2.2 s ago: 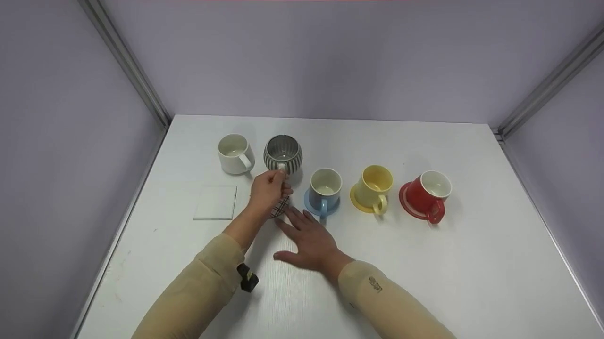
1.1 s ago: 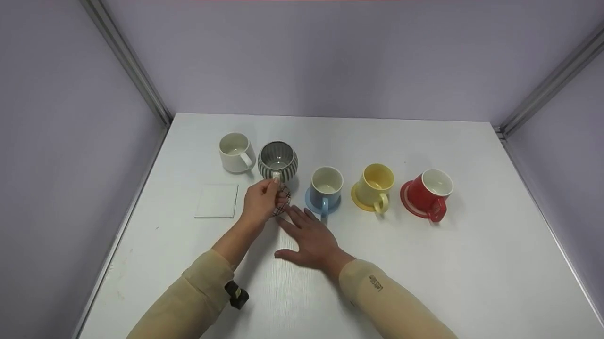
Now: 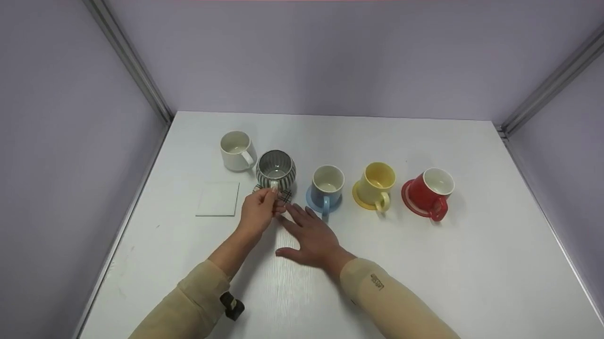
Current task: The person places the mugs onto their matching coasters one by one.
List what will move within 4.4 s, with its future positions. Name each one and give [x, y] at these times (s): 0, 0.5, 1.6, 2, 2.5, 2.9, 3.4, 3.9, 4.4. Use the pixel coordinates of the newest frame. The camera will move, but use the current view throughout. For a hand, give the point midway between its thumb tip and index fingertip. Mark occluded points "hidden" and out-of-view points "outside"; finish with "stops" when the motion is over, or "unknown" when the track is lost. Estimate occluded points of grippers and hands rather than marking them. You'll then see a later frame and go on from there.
black-and-white striped mug: [276, 170] [274, 174] [268, 180] [268, 183] [270, 185] stops
left hand: [277, 193] [276, 198] [268, 204] [267, 206] [268, 208] stops

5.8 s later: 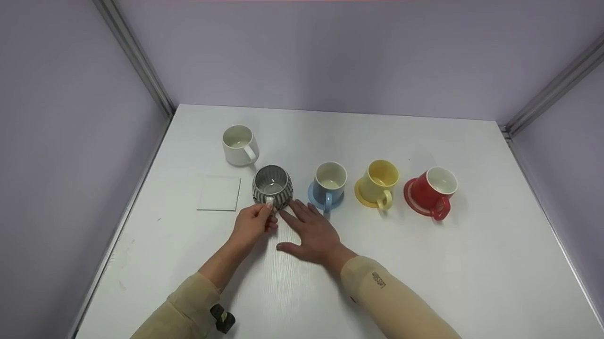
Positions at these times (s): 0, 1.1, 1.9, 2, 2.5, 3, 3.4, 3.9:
left hand: [272, 210] [272, 210] [266, 206] [265, 205] [245, 195] [220, 180] [218, 169] [222, 161]
right hand: [278, 228] [278, 228] [277, 228] [278, 227] [278, 228] [279, 235] [252, 262] [225, 242]

